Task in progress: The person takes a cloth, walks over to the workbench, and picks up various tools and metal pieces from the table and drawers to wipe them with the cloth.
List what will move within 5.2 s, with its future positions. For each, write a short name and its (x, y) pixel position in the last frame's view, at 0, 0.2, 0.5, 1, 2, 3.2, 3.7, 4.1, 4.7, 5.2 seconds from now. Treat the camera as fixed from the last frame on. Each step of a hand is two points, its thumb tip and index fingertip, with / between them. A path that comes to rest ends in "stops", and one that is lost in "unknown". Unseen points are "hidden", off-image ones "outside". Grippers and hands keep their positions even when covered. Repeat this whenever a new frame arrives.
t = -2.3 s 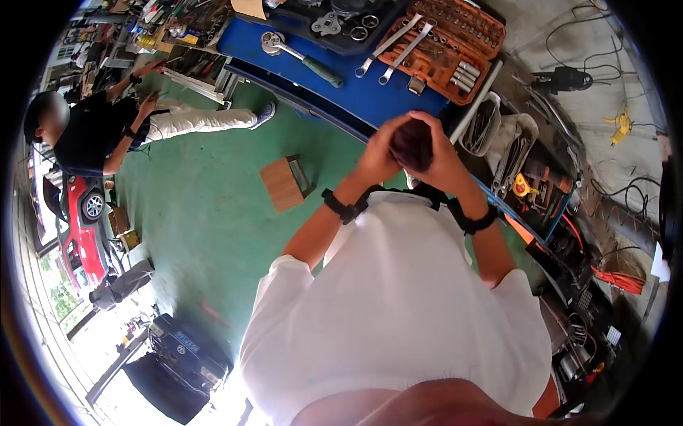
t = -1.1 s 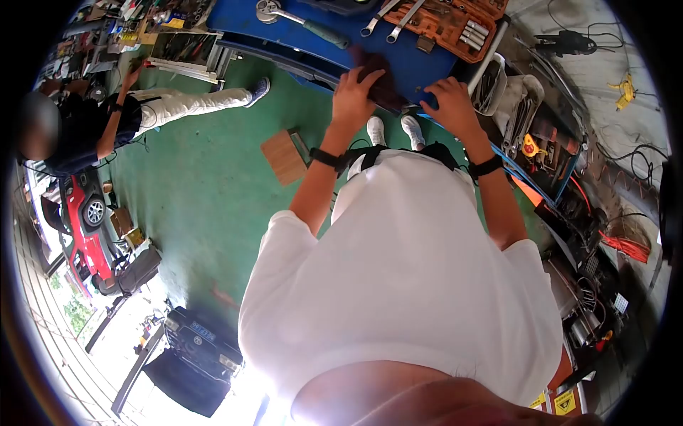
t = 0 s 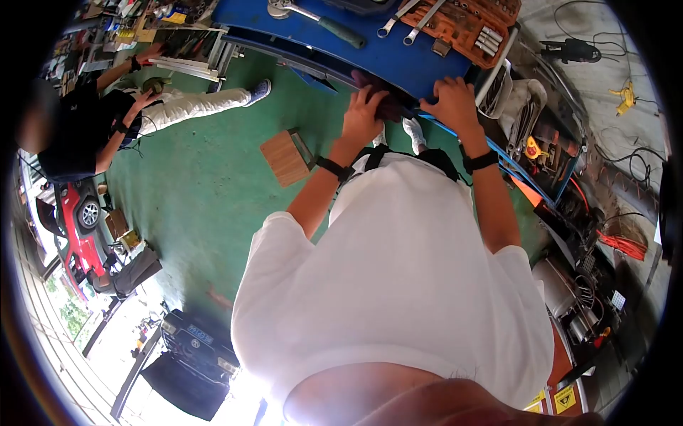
dark maroon cloth: (382, 98) (376, 98) (357, 85) (379, 100) (367, 81) (274, 29) (308, 40) (283, 24) (335, 63) (510, 153)
left hand: (374, 116)/(385, 91) (368, 118)/(381, 93) (355, 100)/(360, 75) (373, 108)/(375, 86) (362, 94)/(360, 73) (287, 30)/(267, 30) (321, 44)/(297, 44) (297, 26)/(269, 29) (350, 67)/(322, 65) (497, 139)/(492, 140)
right hand: (427, 103)/(441, 97) (426, 105)/(439, 101) (424, 106)/(430, 96) (427, 105)/(428, 98) (427, 110)/(432, 104) (440, 87)/(443, 82) (441, 89)/(443, 83) (466, 137)/(467, 131) (469, 156)/(471, 147) (516, 184)/(523, 148)

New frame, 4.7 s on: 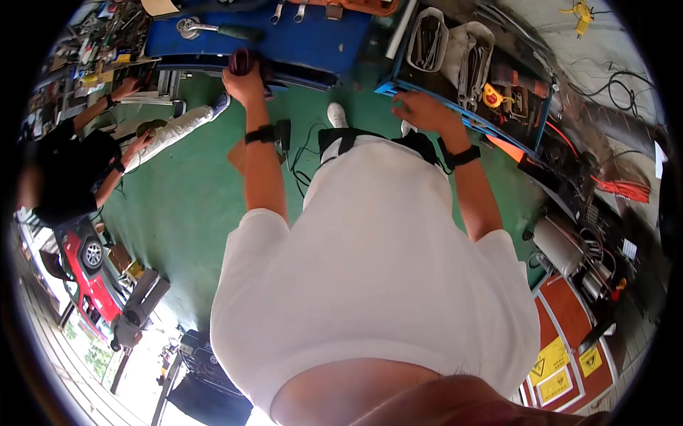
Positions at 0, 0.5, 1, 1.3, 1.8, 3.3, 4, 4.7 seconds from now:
dark maroon cloth: (243, 62) (433, 95) (420, 49) (418, 14) outside (409, 32) outside outside
left hand: (257, 61)/(232, 68) (409, 83)/(415, 89) (395, 71)/(392, 59) (382, 69)/(385, 57) (384, 69)/(385, 59) (343, 53)/(343, 48) (345, 56)/(344, 48) (399, 88)/(401, 64)
right hand: (394, 112)/(397, 104) (448, 127)/(448, 84) (418, 64)/(419, 50) (407, 23)/(411, 7) outside (396, 31)/(414, 17) outside (406, 9)/outside

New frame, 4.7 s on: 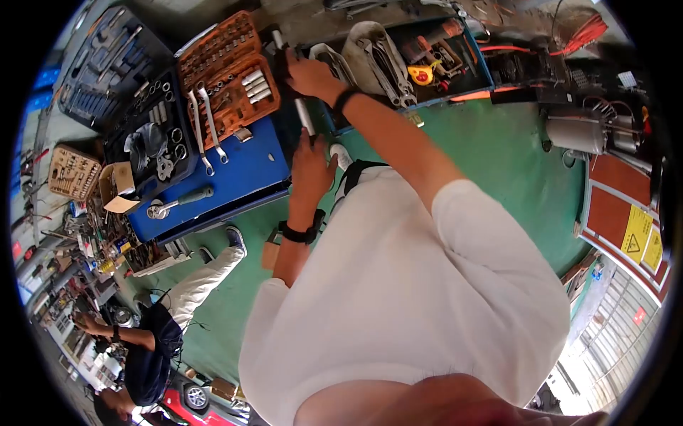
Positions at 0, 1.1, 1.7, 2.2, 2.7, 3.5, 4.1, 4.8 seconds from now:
dark maroon cloth: (286, 66) (479, 83) (501, 71) (458, 119) (341, 160) (281, 188) (325, 197) (257, 211)
left hand: (333, 157)/(319, 136) (449, 120)/(445, 106) (417, 146)/(407, 136) (460, 125)/(452, 105) (349, 162)/(330, 160) (290, 192)/(268, 201) (314, 200)/(306, 197) (272, 205)/(251, 204)
right hand: (288, 81)/(288, 54) (492, 81)/(486, 69) (497, 78)/(495, 70) (485, 121)/(474, 105) (500, 168)/(495, 170) (479, 137)/(475, 140) (401, 154)/(397, 153) (275, 168)/(267, 164)

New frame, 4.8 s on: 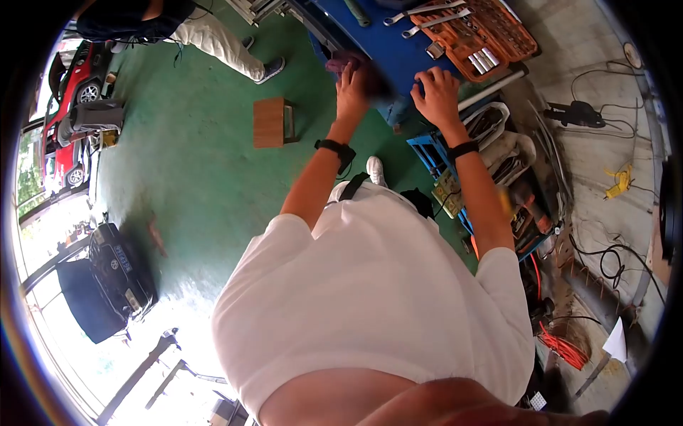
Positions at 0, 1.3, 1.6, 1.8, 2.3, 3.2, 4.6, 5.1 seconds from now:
dark maroon cloth: (357, 75) (367, 82) (350, 68) (309, 27) (298, 16) (362, 82) (358, 49) (370, 72)
left hand: (367, 89)/(365, 67) (376, 96)/(357, 67) (366, 73)/(350, 62) (321, 33)/(308, 22) (320, 32)/(315, 19) (358, 96)/(360, 78) (376, 66)/(367, 41) (393, 101)/(398, 77)

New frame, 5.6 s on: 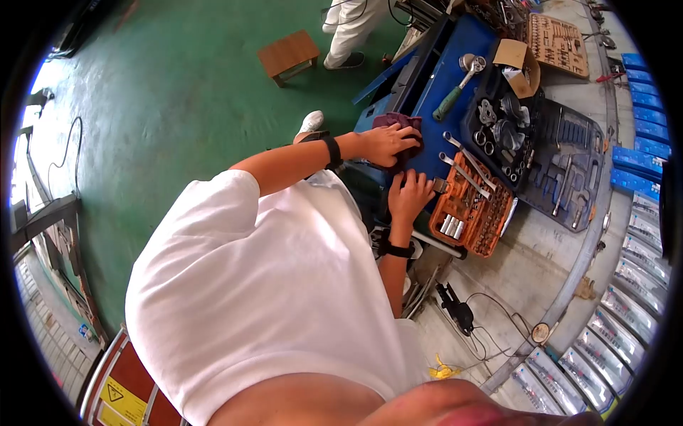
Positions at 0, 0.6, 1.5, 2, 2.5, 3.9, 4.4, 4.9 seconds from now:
dark maroon cloth: (398, 134) (398, 131) (399, 143) (404, 147) (411, 141) (407, 165) (411, 151) (419, 129)
left hand: (391, 158)/(417, 145) (394, 158)/(417, 151) (378, 172)/(401, 168) (394, 156)/(412, 155) (392, 152)/(403, 163) (404, 167)/(418, 164) (407, 172)/(426, 161) (416, 137)/(425, 133)
right hand: (402, 172)/(406, 177) (401, 172)/(402, 180) (420, 169)/(417, 185) (409, 198)/(413, 199) (402, 194)/(413, 198) (387, 224)/(397, 223) (387, 223)/(396, 222) (388, 213)/(394, 215)

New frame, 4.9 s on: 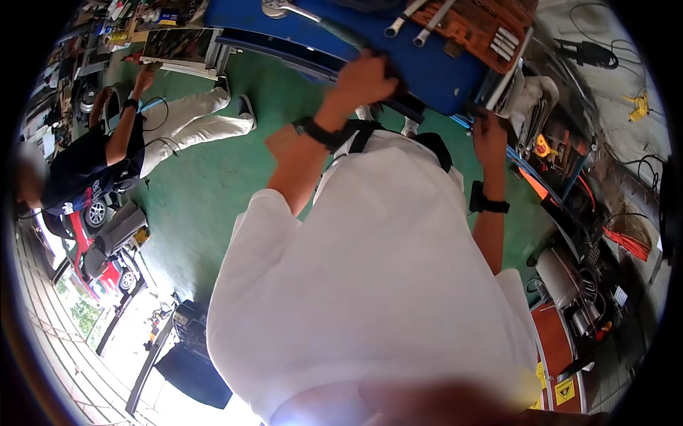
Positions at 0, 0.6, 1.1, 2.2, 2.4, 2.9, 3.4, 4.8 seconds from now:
dark maroon cloth: (382, 75) (322, 78) (301, 51) (246, 49) (195, 69) (152, 140) (129, 104) (97, 83)
left hand: (393, 83)/(384, 64) (323, 80)/(326, 65) (324, 61)/(312, 38) (240, 50)/(241, 33) (185, 64)/(199, 55) (141, 145)/(150, 141) (129, 111)/(128, 107) (98, 88)/(98, 80)
right hand: (476, 119)/(480, 110) (405, 93)/(403, 83) (392, 96)/(389, 87) (258, 96)/(260, 74) (194, 88)/(193, 59) (206, 65)/(204, 55) (172, 79)/(171, 70) (97, 86)/(96, 75)

